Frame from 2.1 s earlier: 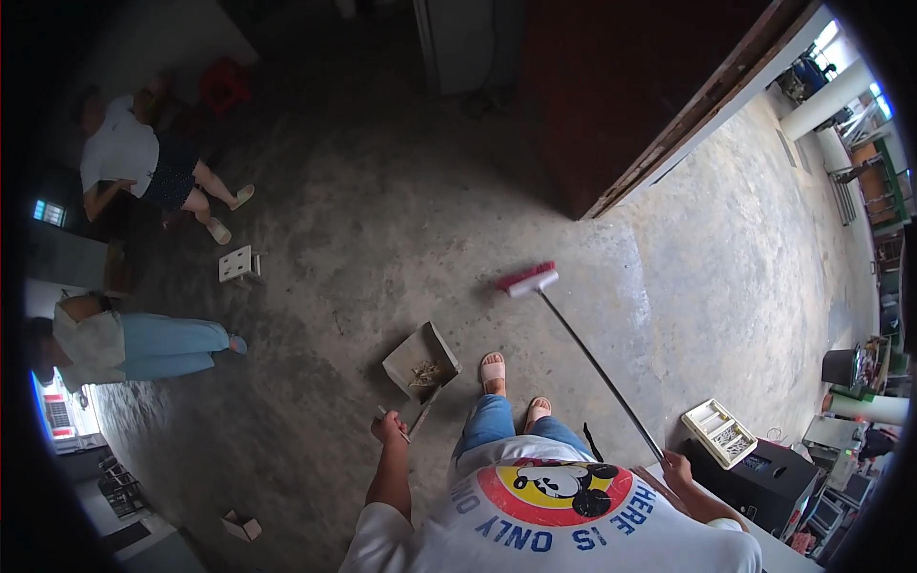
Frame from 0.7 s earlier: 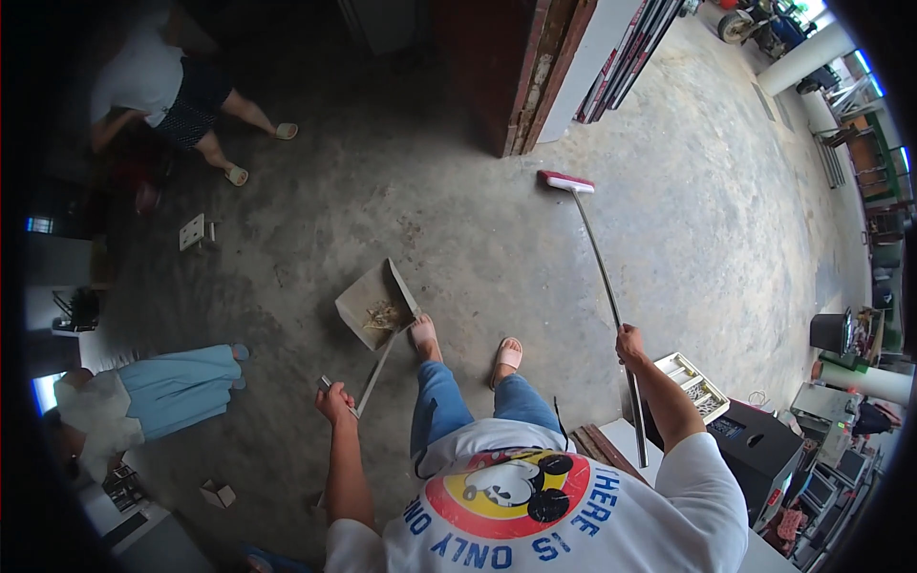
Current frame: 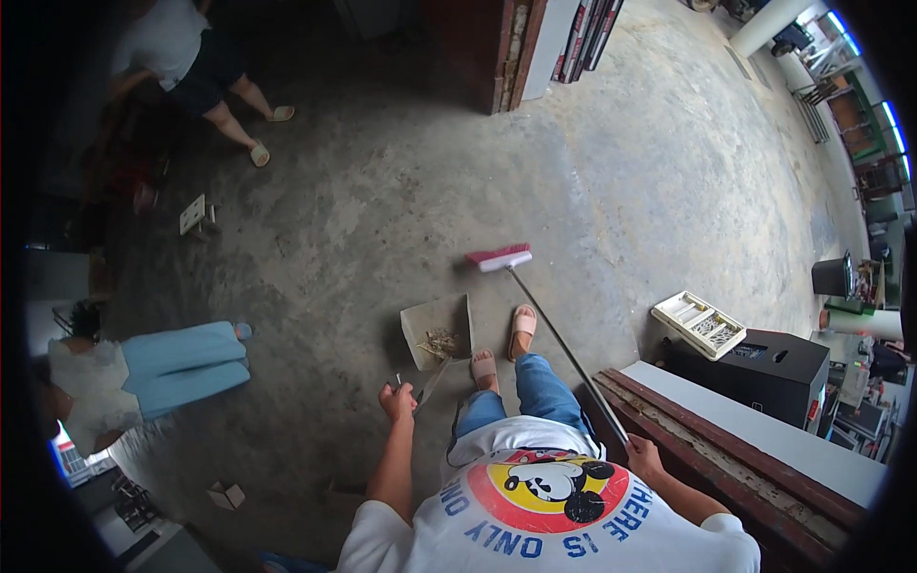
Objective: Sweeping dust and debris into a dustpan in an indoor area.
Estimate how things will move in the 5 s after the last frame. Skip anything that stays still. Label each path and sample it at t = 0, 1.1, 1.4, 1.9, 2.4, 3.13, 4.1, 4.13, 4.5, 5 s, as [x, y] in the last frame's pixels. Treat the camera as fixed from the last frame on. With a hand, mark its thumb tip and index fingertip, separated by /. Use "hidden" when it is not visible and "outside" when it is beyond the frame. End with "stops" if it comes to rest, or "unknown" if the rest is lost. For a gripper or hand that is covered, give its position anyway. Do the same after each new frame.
pink broom with metal handle: [556, 335] [601, 335] [597, 341] [526, 395] [551, 354] [570, 379] [627, 181] [626, 177] [616, 139] [596, 109]
grey long-handled dustpan: [437, 337] [433, 351] [442, 331] [428, 331] [426, 343] [444, 344] [504, 237] [502, 234] [499, 221] [521, 216]
left hand: [408, 386]/[402, 389] [426, 369]/[420, 380] [454, 350]/[443, 354] [458, 347]/[449, 349] [439, 361]/[429, 366] [430, 359]/[421, 368] [473, 262]/[485, 285] [474, 259]/[486, 282] [489, 228]/[499, 250] [535, 222]/[538, 243]
right hand: [627, 441]/[624, 434] [657, 425]/[655, 422] [633, 417]/[630, 418] [622, 484]/[612, 491] [598, 442]/[594, 437] [621, 485]/[611, 484] [699, 233]/[697, 240] [702, 224]/[700, 231] [603, 128]/[607, 135] [604, 111]/[607, 114]

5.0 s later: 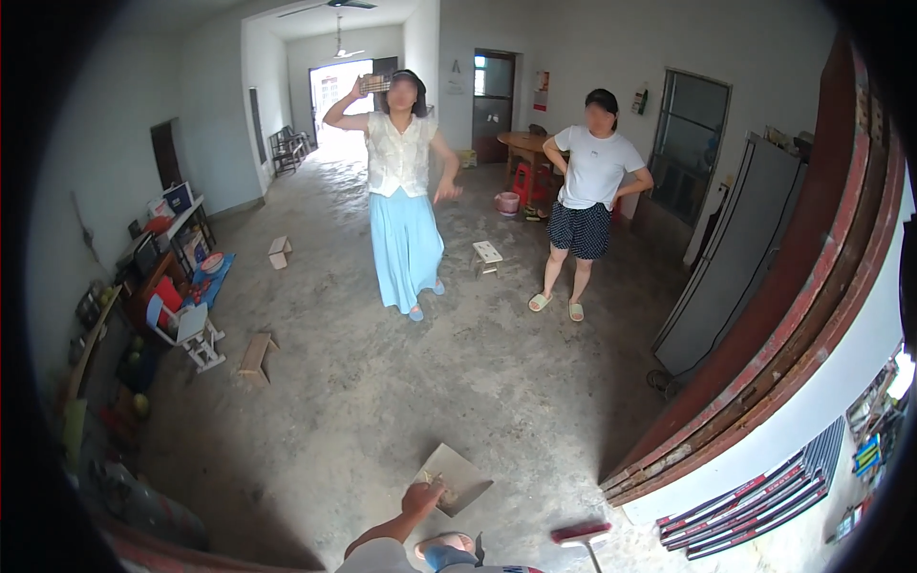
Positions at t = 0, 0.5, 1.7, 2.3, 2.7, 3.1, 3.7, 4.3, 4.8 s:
pink broom with metal handle: [587, 544] outside outside outside outside outside outside outside outside
grey long-handled dustpan: [451, 481] outside hidden hidden outside outside outside outside outside
left hand: [444, 489]/[431, 498] outside unknown
right hand: [586, 551]/[588, 558] outside outside outside outside outside unknown

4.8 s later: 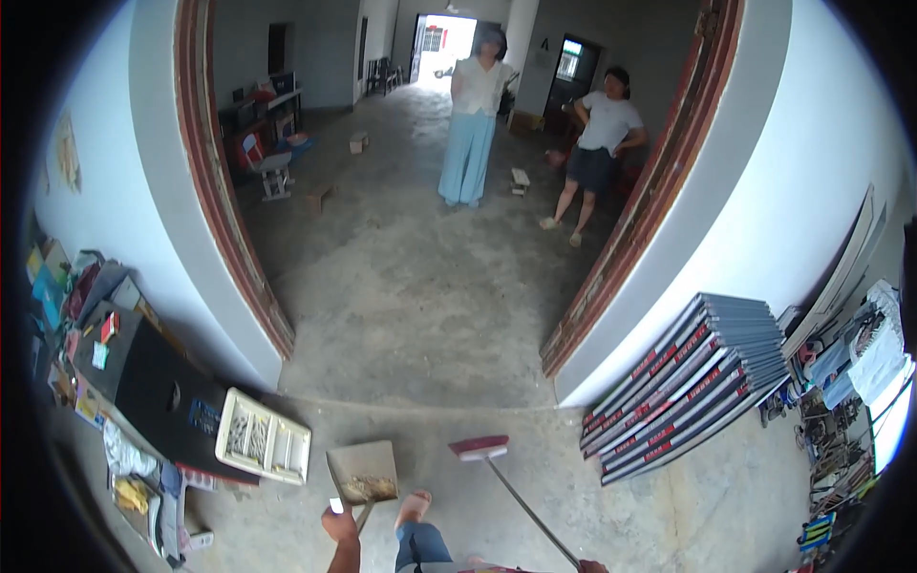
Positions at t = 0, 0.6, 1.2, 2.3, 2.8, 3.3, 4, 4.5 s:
pink broom with metal handle: [530, 513] [523, 537] [595, 522] [515, 567] outside outside [547, 437] [537, 327]
grey long-handled dustpan: [364, 476] [377, 549] [381, 542] [429, 498] [442, 501] [437, 501] [444, 466] [426, 352]
left hand: [346, 508]/[342, 511] outside [367, 564]/[361, 568] [453, 524]/[439, 524] [440, 523]/[426, 521] [445, 532]/[430, 530] [382, 458]/[379, 477] [381, 366]/[386, 387]
right hand: outside/[578, 570] [595, 558]/[588, 551] [655, 535]/[652, 529] outside outside outside [607, 539]/[606, 535] [587, 384]/[586, 382]

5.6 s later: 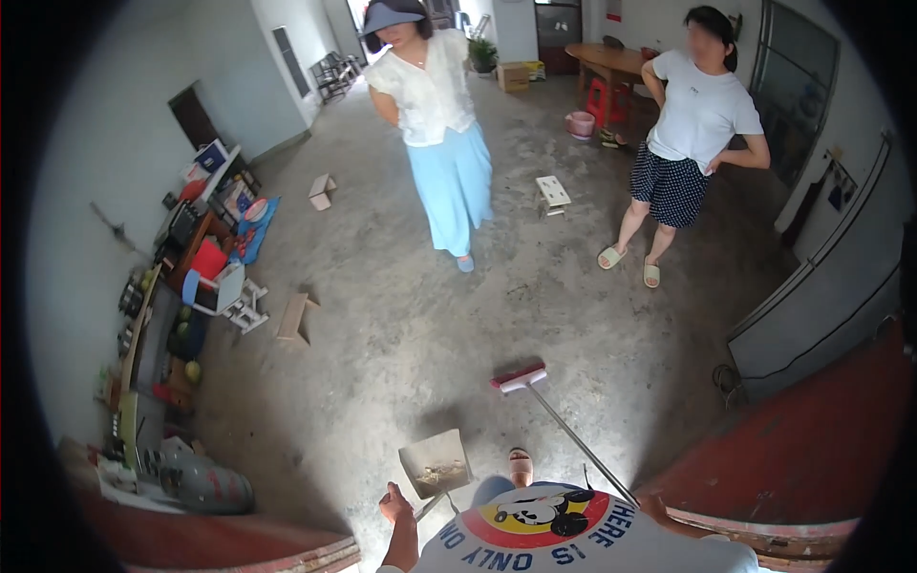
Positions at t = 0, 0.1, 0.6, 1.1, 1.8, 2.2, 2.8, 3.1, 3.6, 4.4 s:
pink broom with metal handle: [573, 435] [578, 420] [584, 301] [608, 197] [587, 140] [565, 120] [574, 103] [602, 96] [564, 110] [576, 96]
grey long-handled dustpan: [436, 467] [436, 436] [470, 278] [527, 154] [543, 96] [542, 90] [551, 90] [558, 95] [567, 103] [578, 115]
left hand: [392, 485]/[402, 499] [391, 460]/[401, 476] [428, 289]/[428, 306] [481, 145]/[481, 156] [522, 96]/[520, 98] [539, 94]/[539, 95] [556, 91]/[559, 90] [563, 99]/[566, 99] [584, 106]/[588, 106] [592, 119]/[597, 118]
right hand: [635, 513]/[633, 504] [630, 498]/[629, 491] [614, 380]/[617, 379] [622, 242]/[623, 242] [605, 155]/[607, 159] [579, 123]/[579, 125] [602, 96]/[593, 98] [627, 83]/[622, 85] [587, 102]/[580, 104] [603, 90]/[599, 90]

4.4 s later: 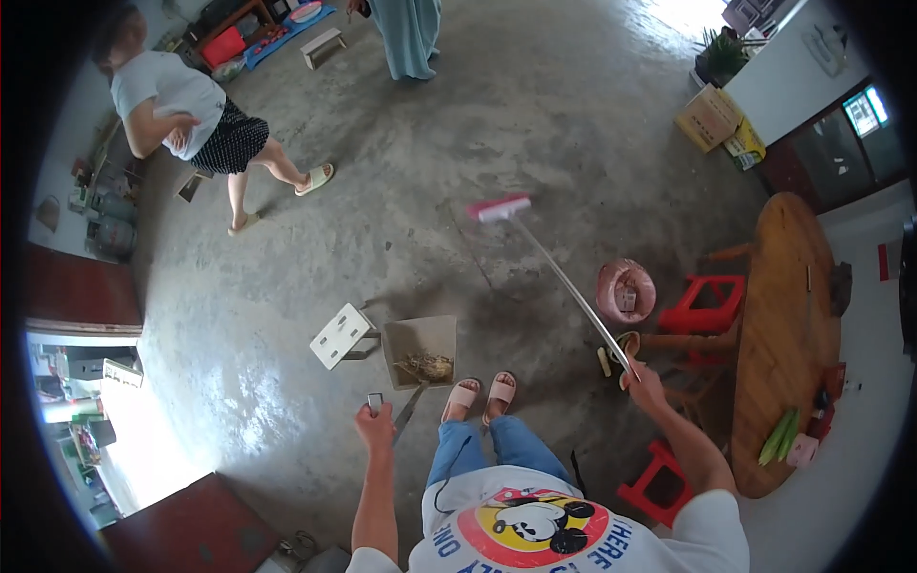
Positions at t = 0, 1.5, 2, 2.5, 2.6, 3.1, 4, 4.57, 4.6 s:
pink broom with metal handle: [576, 295] [580, 379] [560, 443] [538, 382] [568, 401] [630, 439] [592, 498] [571, 509] [569, 513]
grey long-handled dustpan: [420, 355] [442, 346] [438, 359] [434, 421] [437, 433] [469, 437] [486, 422] [466, 429] [463, 425]
left hand: [386, 405]/[381, 419] [398, 386]/[393, 384] [396, 414]/[391, 411] [407, 476]/[403, 482] [410, 482]/[406, 489] [442, 467]/[433, 473] [506, 438]/[490, 437] [487, 442]/[473, 441] [486, 441]/[472, 440]
right hand: [631, 371]/[629, 357] [581, 457]/[588, 443] [584, 547]/[591, 526] [595, 417]/[587, 398] [627, 431]/[618, 413] [690, 495]/[688, 480] [641, 550]/[631, 542] [611, 540]/[602, 537] [609, 543]/[600, 543]

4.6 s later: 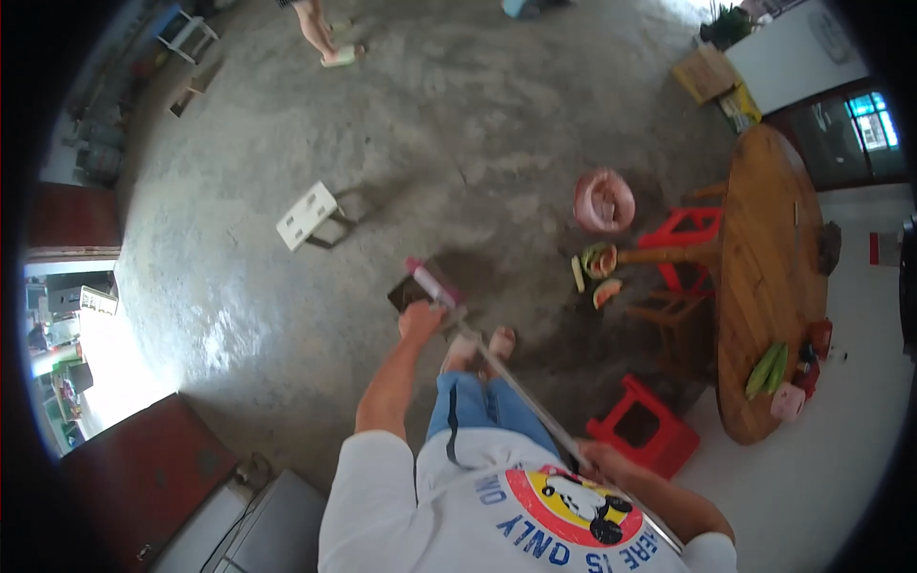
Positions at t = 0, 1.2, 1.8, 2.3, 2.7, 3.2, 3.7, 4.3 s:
pink broom with metal handle: [533, 405] [499, 380] [580, 385] [553, 355] [527, 342] [644, 394] [596, 349] [596, 445]
grey long-handled dustpan: [420, 295] [415, 319] [435, 308] [442, 314] [426, 360] [422, 414] [427, 392] [461, 357]
left hand: [443, 314]/[429, 315] [419, 315]/[406, 321] [429, 311]/[412, 319] [423, 351]/[406, 337] [384, 406]/[375, 407] [386, 464]/[383, 469] [390, 435]/[383, 439] [414, 386]/[404, 387]
right hand: [581, 450]/[570, 450] [586, 448]/[577, 441] [598, 478]/[595, 469] [584, 434]/[586, 418] [567, 367]/[560, 353] [682, 417]/[677, 403] [633, 396]/[632, 384] [616, 513]/[618, 501]

